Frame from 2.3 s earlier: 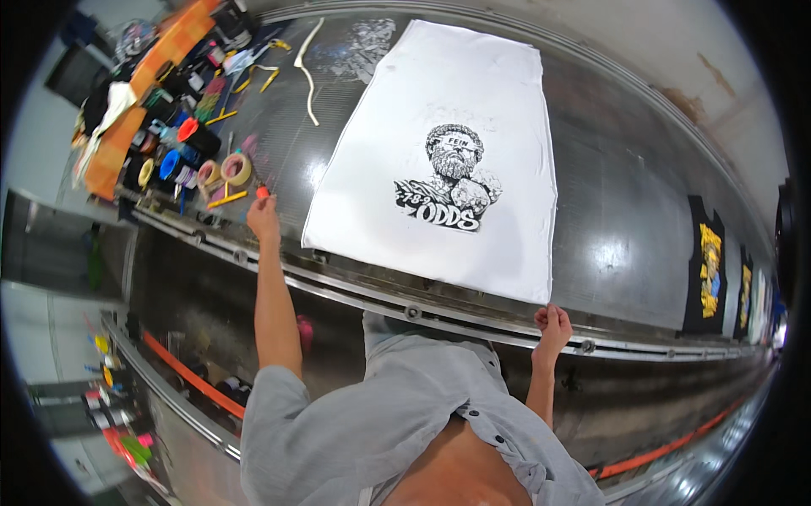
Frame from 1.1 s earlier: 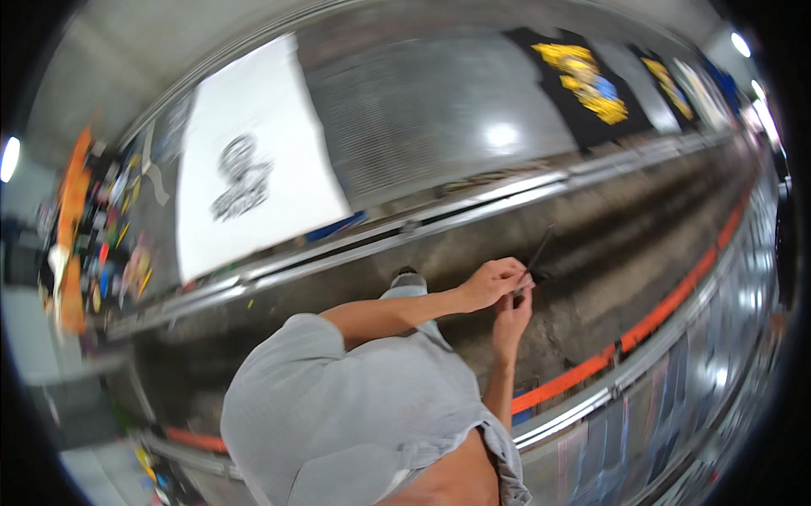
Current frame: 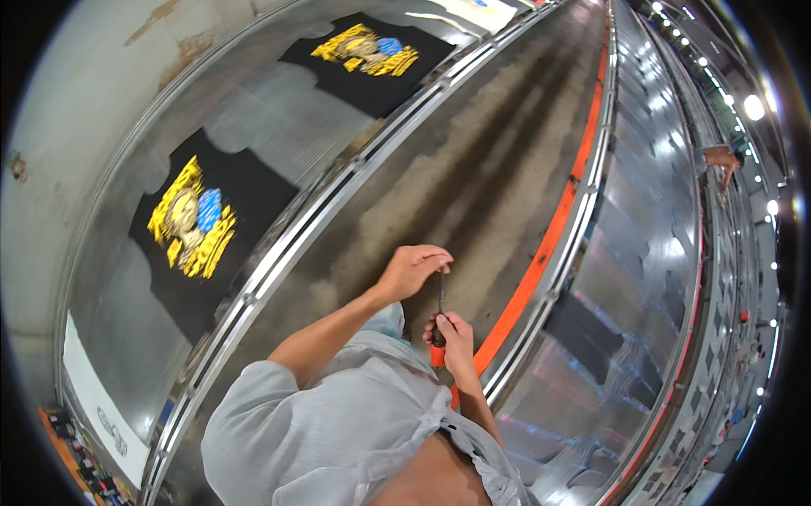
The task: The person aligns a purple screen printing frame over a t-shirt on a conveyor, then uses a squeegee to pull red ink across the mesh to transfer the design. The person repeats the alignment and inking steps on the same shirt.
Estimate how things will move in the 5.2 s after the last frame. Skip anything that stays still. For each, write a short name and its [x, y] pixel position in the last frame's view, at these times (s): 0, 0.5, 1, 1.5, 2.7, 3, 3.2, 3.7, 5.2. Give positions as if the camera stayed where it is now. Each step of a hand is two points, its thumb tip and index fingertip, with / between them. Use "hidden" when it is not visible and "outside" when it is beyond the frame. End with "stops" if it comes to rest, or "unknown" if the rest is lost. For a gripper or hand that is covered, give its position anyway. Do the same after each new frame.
red-handled screwdriver: [440, 323] [512, 197] [548, 102] [549, 51] [548, 29] stops
left hand: [440, 269]/[446, 272] [507, 152]/[509, 158] [554, 78]/[554, 83] [539, 32]/[540, 35] [526, 13]/[528, 22] stops
right hand: [439, 327]/[430, 330] [512, 195]/[505, 200] [548, 105]/[541, 108] [549, 52]/[546, 55] [551, 29]/[551, 33] stops

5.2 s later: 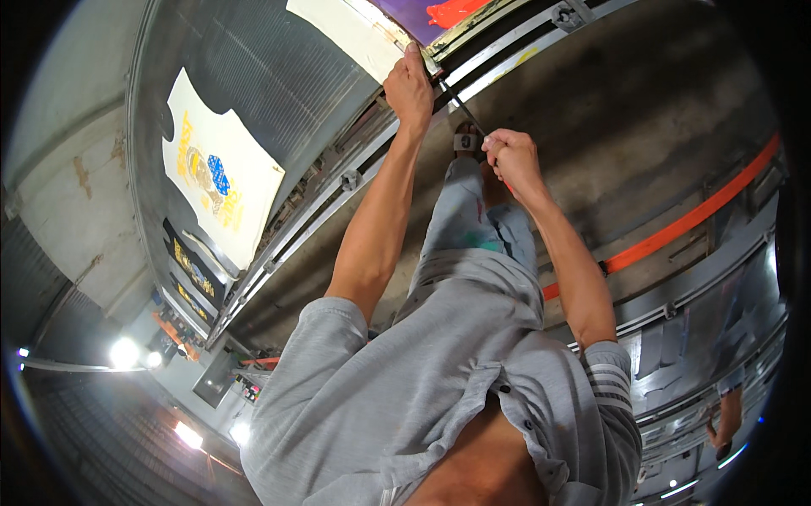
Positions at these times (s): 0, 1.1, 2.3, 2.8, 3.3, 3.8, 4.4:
purple screen printing frame: [424, 10] outside outside outside outside outside outside
left hand: [411, 45]/[419, 75] outside outside outside outside outside outside

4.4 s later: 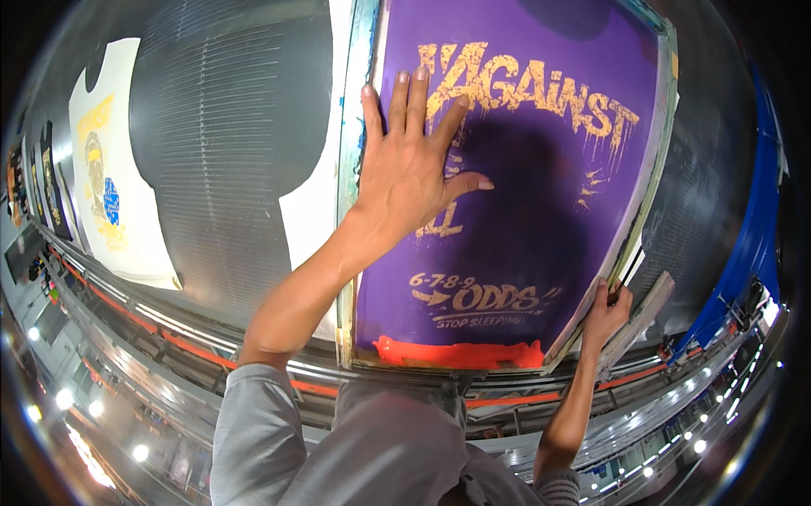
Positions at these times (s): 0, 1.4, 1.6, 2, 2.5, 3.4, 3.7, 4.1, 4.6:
red-handled screwdriver: [616, 291] [601, 282] [578, 270] [634, 339] [711, 315] [734, 323] stops
purple screen printing frame: [504, 171] [485, 169] [468, 173] [468, 173] [468, 173] [468, 173] [468, 173] [471, 185] [465, 180]
long wooden squeegee: [636, 323] [636, 323] [636, 323] [636, 323] [636, 323] [619, 343] [575, 355] [458, 366] [444, 369]
left hand: [482, 177]/[465, 100] [580, 187]/[577, 112] [546, 176]/[545, 104] [486, 127]/[455, 56] [432, 342]/[406, 310] [615, 350]/[605, 334] [526, 383]/[538, 358] [444, 362]/[462, 346] [432, 365]/[448, 351]
right hand: [604, 282]/[614, 282] [593, 281]/[607, 276] [575, 270]/[586, 267] [653, 322]/[646, 320] [716, 309]/[722, 304] [674, 329]/[674, 318] [643, 291]/[637, 279] [607, 233]/[617, 216] [588, 222]/[608, 210]

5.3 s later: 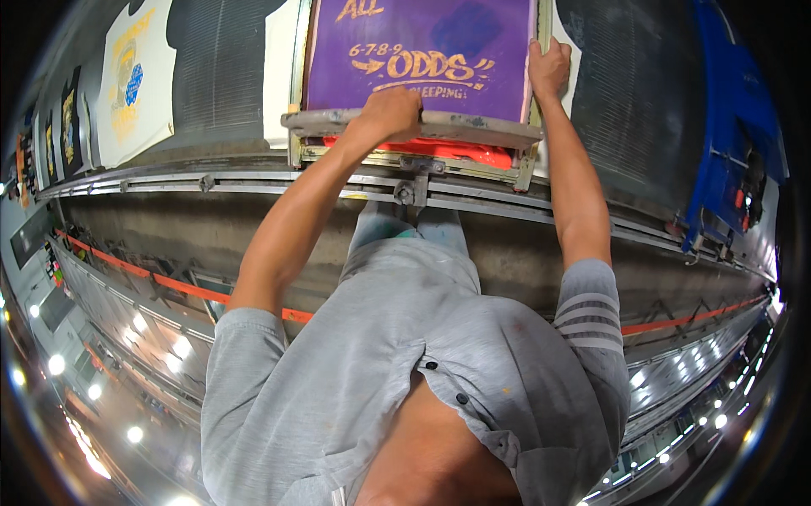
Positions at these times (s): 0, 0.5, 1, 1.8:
left hand: [407, 122]/[409, 118] [400, 122]/[405, 118] [403, 107]/[407, 100] [407, 139]/[411, 132]

